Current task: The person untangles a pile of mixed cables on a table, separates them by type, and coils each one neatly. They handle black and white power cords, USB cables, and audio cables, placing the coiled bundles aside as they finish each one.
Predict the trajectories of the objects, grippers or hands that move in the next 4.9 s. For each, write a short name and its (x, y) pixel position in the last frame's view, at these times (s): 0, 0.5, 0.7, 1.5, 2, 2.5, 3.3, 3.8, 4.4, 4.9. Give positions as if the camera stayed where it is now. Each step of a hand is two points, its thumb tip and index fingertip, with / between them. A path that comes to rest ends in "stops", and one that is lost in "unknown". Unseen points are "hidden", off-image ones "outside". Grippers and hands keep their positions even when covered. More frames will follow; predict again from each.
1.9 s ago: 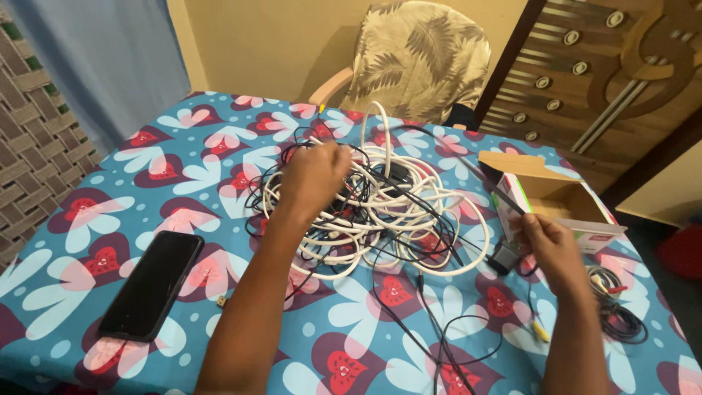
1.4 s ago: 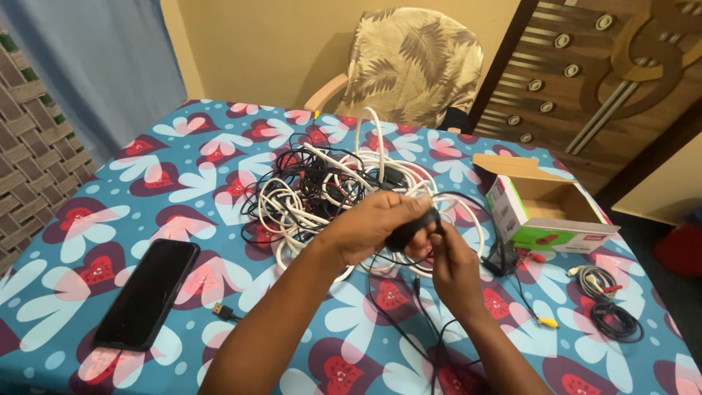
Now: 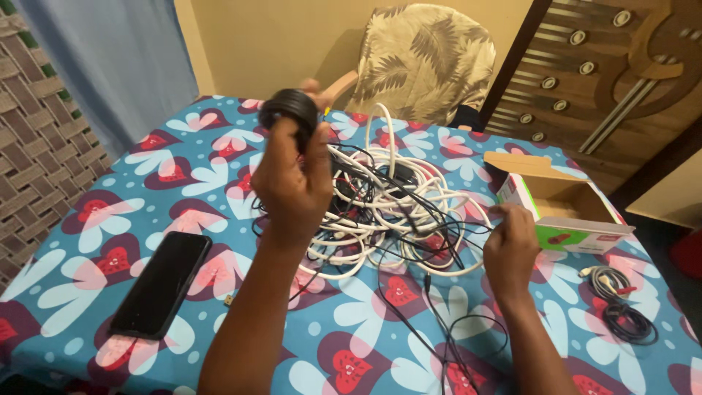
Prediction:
black audio cable with yellow and red plugs: (292, 115) (383, 139) (335, 136) (402, 179) (408, 189) (426, 216) (290, 112) (367, 147) (449, 205) (437, 209)
left hand: (329, 130)/(320, 115) (388, 149)/(398, 142) (350, 146)/(348, 139) (426, 209)/(415, 185) (402, 178)/(401, 202) (421, 192)/(426, 218) (291, 123)/(292, 101) (385, 166)/(376, 147) (438, 195)/(439, 220) (422, 183)/(438, 208)
right hand: (498, 224)/(490, 211) (386, 248)/(389, 232) (418, 243)/(418, 231) (642, 169)/(604, 161) (515, 182)/(470, 200) (440, 220)/(434, 194) (428, 230)/(422, 251) (460, 289)/(458, 307) (526, 168)/(496, 155) (451, 224)/(441, 208)

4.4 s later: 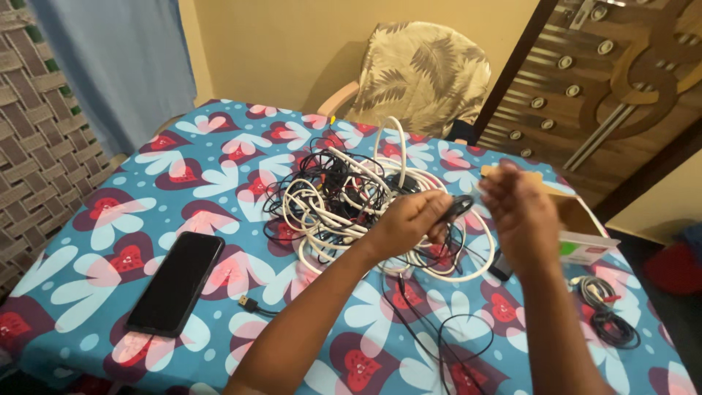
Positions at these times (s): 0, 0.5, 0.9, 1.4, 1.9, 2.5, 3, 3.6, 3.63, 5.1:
black audio cable with yellow and red plugs: (455, 210) (442, 214) (421, 201) (448, 233) (446, 243) (443, 242) (439, 243) (436, 251) (436, 251) (406, 212)
left hand: (446, 200)/(445, 223) (430, 189)/(444, 212) (426, 192)/(427, 205) (453, 246)/(451, 243) (447, 235)/(460, 235) (448, 242)/(452, 239) (441, 239)/(444, 235) (435, 260)/(437, 238) (435, 261)/(437, 239) (402, 210)/(401, 195)
right hand: (525, 178)/(497, 165) (453, 229)/(444, 213) (428, 257)/(427, 242) (465, 236)/(457, 234) (471, 235)/(449, 226) (443, 255)/(445, 223) (449, 247)/(443, 225) (441, 248)/(441, 233) (441, 247)/(443, 232) (434, 265)/(417, 247)

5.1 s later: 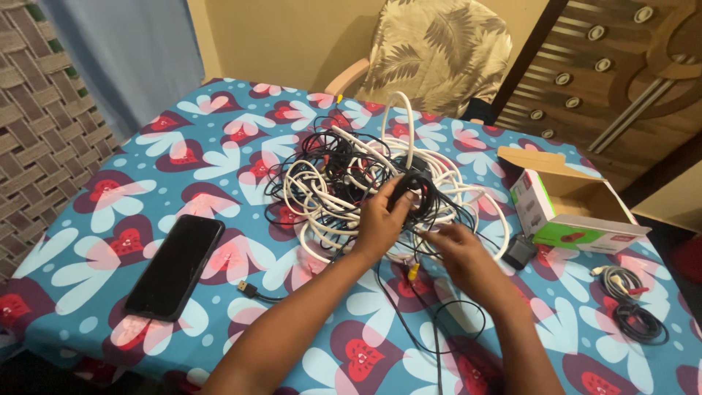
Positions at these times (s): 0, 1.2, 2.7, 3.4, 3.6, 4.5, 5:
black audio cable with yellow and red plugs: (415, 197) (437, 223) (434, 228) (428, 228) (429, 230) (425, 227) (436, 236)
left hand: (410, 195)/(410, 179) (436, 224)/(438, 205) (431, 224)/(443, 214) (422, 224)/(432, 204) (427, 224)/(437, 207) (420, 221)/(428, 205) (431, 230)/(441, 212)
right hand: (444, 254)/(426, 235) (447, 235)/(441, 230) (469, 225)/(448, 213) (454, 238)/(448, 218) (451, 232)/(448, 217) (465, 227)/(452, 224) (454, 229)/(445, 217)

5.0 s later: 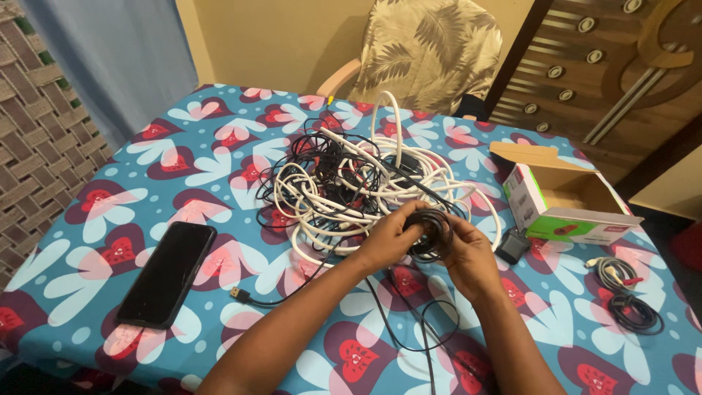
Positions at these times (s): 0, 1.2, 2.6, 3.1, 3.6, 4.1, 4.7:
black audio cable with yellow and red plugs: (429, 234) (408, 220) (424, 220) (412, 214) (417, 228) (429, 236) (427, 225)
left hand: (424, 228)/(433, 209) (408, 212)/(412, 200) (422, 230)/(423, 180) (411, 223)/(420, 185) (416, 229)/(427, 184) (420, 243)/(437, 213) (418, 218)/(430, 206)
right hand: (446, 226)/(437, 214) (516, 218)/(516, 208) (431, 235)/(430, 220) (430, 238)/(431, 224) (439, 235)/(433, 209) (432, 240)/(441, 215) (459, 223)/(444, 210)

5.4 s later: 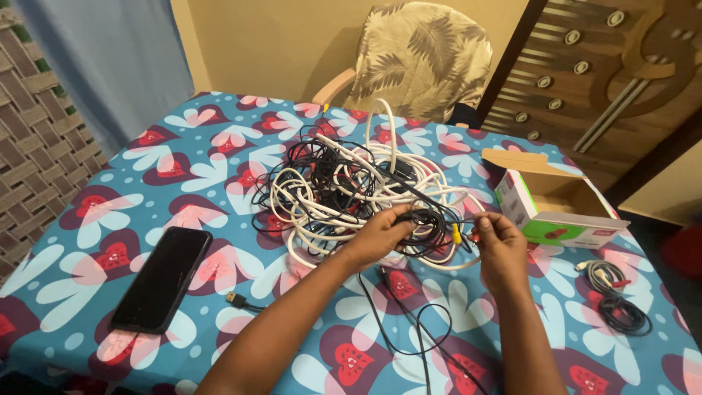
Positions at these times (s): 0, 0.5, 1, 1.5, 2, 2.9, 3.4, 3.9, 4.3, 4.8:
black audio cable with yellow and red plugs: (424, 230) (414, 230) (413, 234) (420, 241) (420, 231) (416, 216) (410, 216) (423, 223) (426, 220) (430, 230)
left hand: (414, 225)/(425, 216) (421, 234)/(419, 215) (420, 239)/(422, 220) (427, 244)/(431, 235) (427, 232)/(414, 222) (416, 218)/(421, 207) (412, 222)/(413, 203) (418, 231)/(425, 211) (424, 228)/(425, 207) (418, 237)/(425, 213)
right hand: (481, 220)/(474, 218) (499, 216)/(480, 223) (441, 242)/(433, 240) (477, 219)/(478, 215) (444, 237)/(445, 227) (433, 234)/(429, 222) (423, 243)/(420, 221) (424, 238)/(425, 229) (442, 233)/(435, 225) (431, 241)/(436, 217)

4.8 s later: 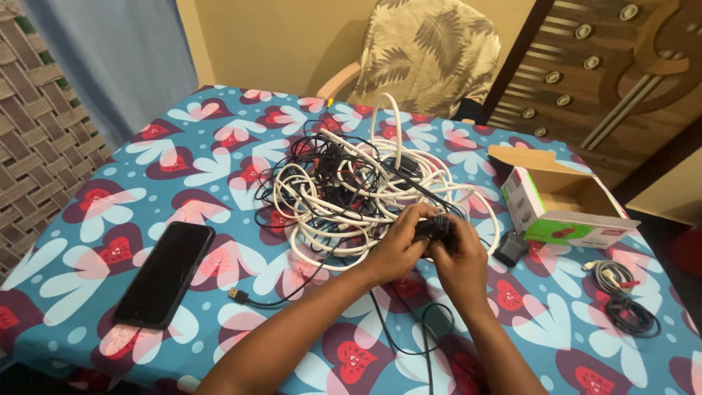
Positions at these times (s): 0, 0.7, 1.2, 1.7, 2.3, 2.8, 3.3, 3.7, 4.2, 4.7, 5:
black audio cable with yellow and red plugs: (435, 230) (449, 226) (550, 282) (643, 349) (655, 361) (644, 355) (646, 353) (650, 366) stops
thin black cable: (422, 327) (422, 327) (422, 327) (422, 327) (422, 327) (422, 327) (422, 327) (422, 327) (473, 333) (424, 307) (373, 202)
left hand: (424, 238)/(431, 214) (443, 245)/(447, 208) (531, 297)/(527, 276) (624, 373)/(594, 345) (628, 369)/(635, 319) (618, 368)/(616, 330) (623, 366)/(621, 324) (616, 336)/(624, 276) (434, 276)/(435, 267) (400, 275)/(401, 264) (260, 166)/(269, 172)
right hand: (436, 242)/(442, 217) (465, 235)/(463, 214) (558, 282)/(552, 265) (645, 350)/(642, 332) (647, 355)/(634, 339) (638, 358)/(634, 342) (646, 355)/(637, 340) outside (488, 290)/(485, 281) (428, 270)/(427, 265) (501, 226)/(497, 217)

